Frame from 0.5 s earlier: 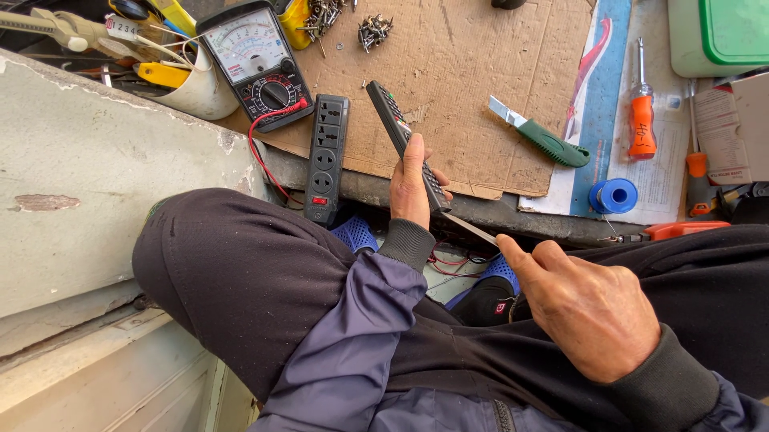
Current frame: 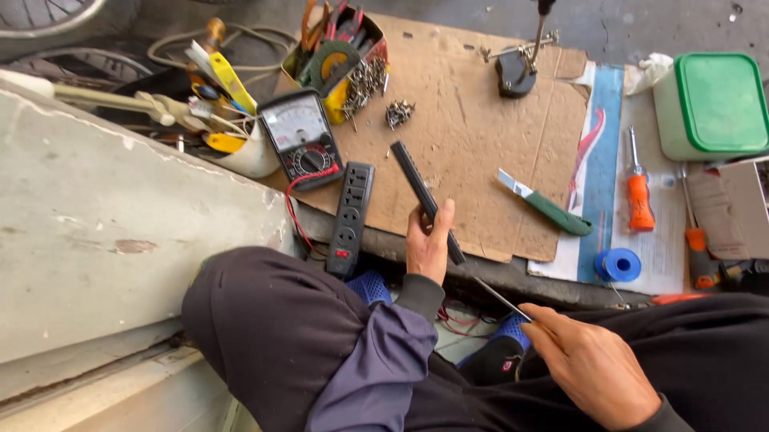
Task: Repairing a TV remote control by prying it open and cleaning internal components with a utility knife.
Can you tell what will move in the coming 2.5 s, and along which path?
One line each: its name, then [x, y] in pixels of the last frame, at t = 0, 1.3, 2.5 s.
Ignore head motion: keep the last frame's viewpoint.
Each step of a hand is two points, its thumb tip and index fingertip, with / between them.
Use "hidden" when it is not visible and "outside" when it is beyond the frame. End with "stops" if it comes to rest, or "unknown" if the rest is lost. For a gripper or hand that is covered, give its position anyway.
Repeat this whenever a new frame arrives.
thin metal prying blade: [507, 302] [489, 254] [484, 267]
left hand: [449, 209]/[440, 206] [465, 231]/[430, 198] [456, 227]/[425, 195]
right hand: [532, 334]/[528, 309] [526, 295]/[507, 276] [514, 304]/[498, 285]

